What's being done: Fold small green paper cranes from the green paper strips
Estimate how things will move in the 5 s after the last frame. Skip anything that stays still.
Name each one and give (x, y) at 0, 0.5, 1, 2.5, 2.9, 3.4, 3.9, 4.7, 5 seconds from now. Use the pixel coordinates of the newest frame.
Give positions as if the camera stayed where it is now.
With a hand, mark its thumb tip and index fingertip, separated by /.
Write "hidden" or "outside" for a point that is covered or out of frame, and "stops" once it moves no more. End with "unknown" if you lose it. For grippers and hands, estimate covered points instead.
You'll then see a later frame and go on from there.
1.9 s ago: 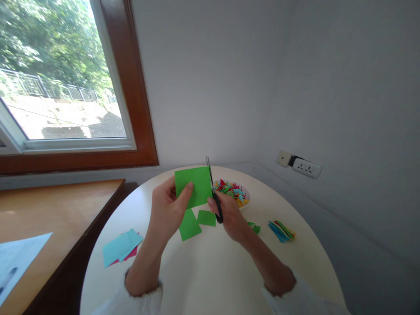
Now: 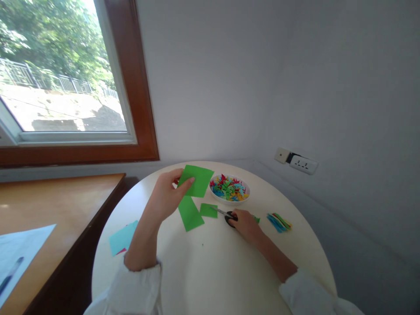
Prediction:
green paper square: (196, 180) (206, 187) (215, 236) (209, 260) stops
left hand: (195, 178)/(198, 181) (203, 186)/(204, 187) (210, 235)/(210, 238) (200, 271)/(201, 280) (199, 271)/(199, 281) (198, 270)/(199, 283) (199, 269)/(199, 283) (198, 275)/(204, 252) (198, 275)/(204, 251)
right hand: (231, 219)/(230, 219) (231, 216)/(228, 210) (224, 235)/(222, 231) (211, 252)/(216, 261) (210, 250)/(215, 257) (209, 248)/(215, 257) (209, 248)/(215, 256) (210, 250)/(214, 255) (209, 250)/(210, 247)

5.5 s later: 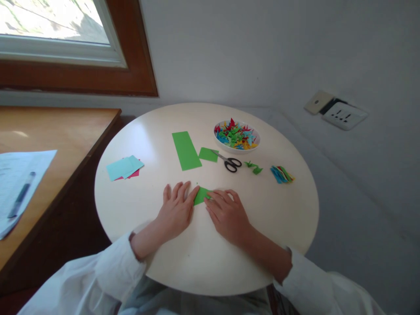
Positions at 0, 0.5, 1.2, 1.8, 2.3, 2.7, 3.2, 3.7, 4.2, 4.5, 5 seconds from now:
green paper square: (202, 195) (203, 195) (202, 196) (206, 194) (210, 185) (213, 178) (213, 175) (212, 173) stops
left hand: (190, 204)/(197, 187) (190, 203)/(197, 187) (191, 190)/(200, 190) (203, 199)/(201, 188) (198, 186)/(205, 189) (207, 173)/(206, 176) (204, 176)/(206, 174) (206, 176)/(204, 176) (211, 174)/(205, 177) (214, 173)/(206, 176) (211, 171)/(205, 173)
right hand: (209, 205)/(204, 201) (213, 207)/(207, 196) (193, 223)/(188, 206) (212, 198)/(214, 185) (229, 196)/(213, 190) (224, 176)/(212, 172) (222, 177)/(216, 175) (215, 176)/(215, 178) (213, 177)/(221, 173) (212, 177)/(219, 172) (214, 174)/(219, 170)

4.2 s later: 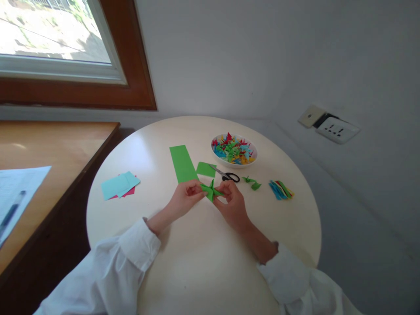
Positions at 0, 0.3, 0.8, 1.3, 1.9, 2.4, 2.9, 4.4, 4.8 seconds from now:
green paper square: (211, 191) (211, 190) (210, 188) (207, 185) (207, 185) (208, 186) (210, 187) (211, 197) (209, 199)
left hand: (209, 193)/(202, 195) (211, 192)/(204, 195) (209, 190)/(203, 191) (207, 189)/(201, 190) (205, 189)/(202, 189) (208, 191)/(201, 188) (212, 195)/(208, 199) (211, 196)/(204, 204) (212, 198)/(205, 206)
right hand: (211, 196)/(219, 192) (209, 196)/(217, 191) (211, 192)/(217, 188) (212, 190)/(217, 186) (212, 189)/(218, 186) (210, 191)/(218, 185) (211, 191)/(219, 185) (213, 190)/(212, 182) (212, 191)/(211, 186)

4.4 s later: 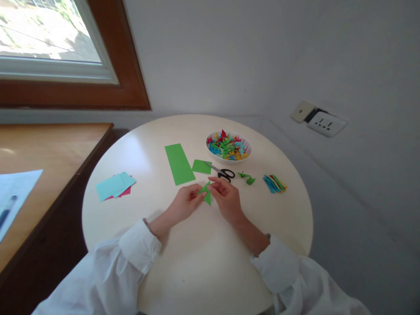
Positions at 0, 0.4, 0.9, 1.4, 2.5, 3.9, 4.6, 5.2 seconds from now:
green paper square: (207, 193) (206, 196) (201, 190) (201, 188) (200, 191) (212, 185) stops
left hand: (207, 192)/(200, 200) (208, 194)/(201, 203) (208, 188)/(203, 194) (206, 188)/(200, 195) (204, 185)/(200, 197) (198, 180)/(193, 190) (206, 189)/(203, 188) (208, 190)/(204, 191)
right hand: (208, 187)/(207, 179) (208, 188)/(207, 183) (209, 187)/(209, 188) (209, 186)/(209, 191) (205, 190)/(206, 195) (215, 183)/(217, 191) (208, 187)/(209, 179) (207, 188)/(208, 186)

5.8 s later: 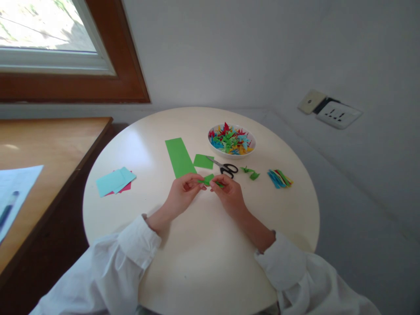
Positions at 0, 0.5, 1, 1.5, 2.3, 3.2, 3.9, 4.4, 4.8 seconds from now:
left hand: (208, 185)/(204, 181) (207, 184)/(205, 185) (207, 184)/(205, 185) (207, 185)/(203, 185) (202, 185)/(204, 187) (202, 185)/(206, 187) (212, 186)/(214, 187) stops

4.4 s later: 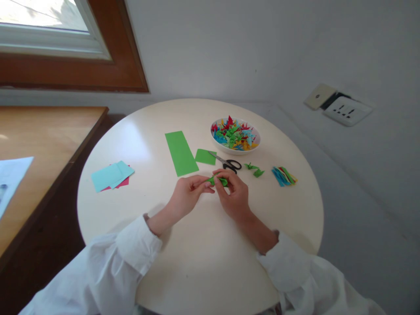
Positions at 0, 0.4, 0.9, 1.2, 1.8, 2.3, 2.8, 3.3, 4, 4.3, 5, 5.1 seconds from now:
green paper square: (217, 181) (217, 181) (218, 180) (218, 179) (219, 180) (217, 183) (217, 183) (216, 184) (211, 182) (209, 182) (204, 181) (204, 182)
left hand: (215, 183)/(217, 185) (213, 183)/(216, 185) (213, 183)/(214, 187) (213, 183)/(214, 187) (212, 182)/(213, 188) (214, 184)/(216, 186) (213, 184)/(214, 187) (213, 184)/(214, 188) (209, 182)/(206, 190) (209, 182)/(204, 190) (208, 182)/(207, 172) (208, 183)/(210, 178)

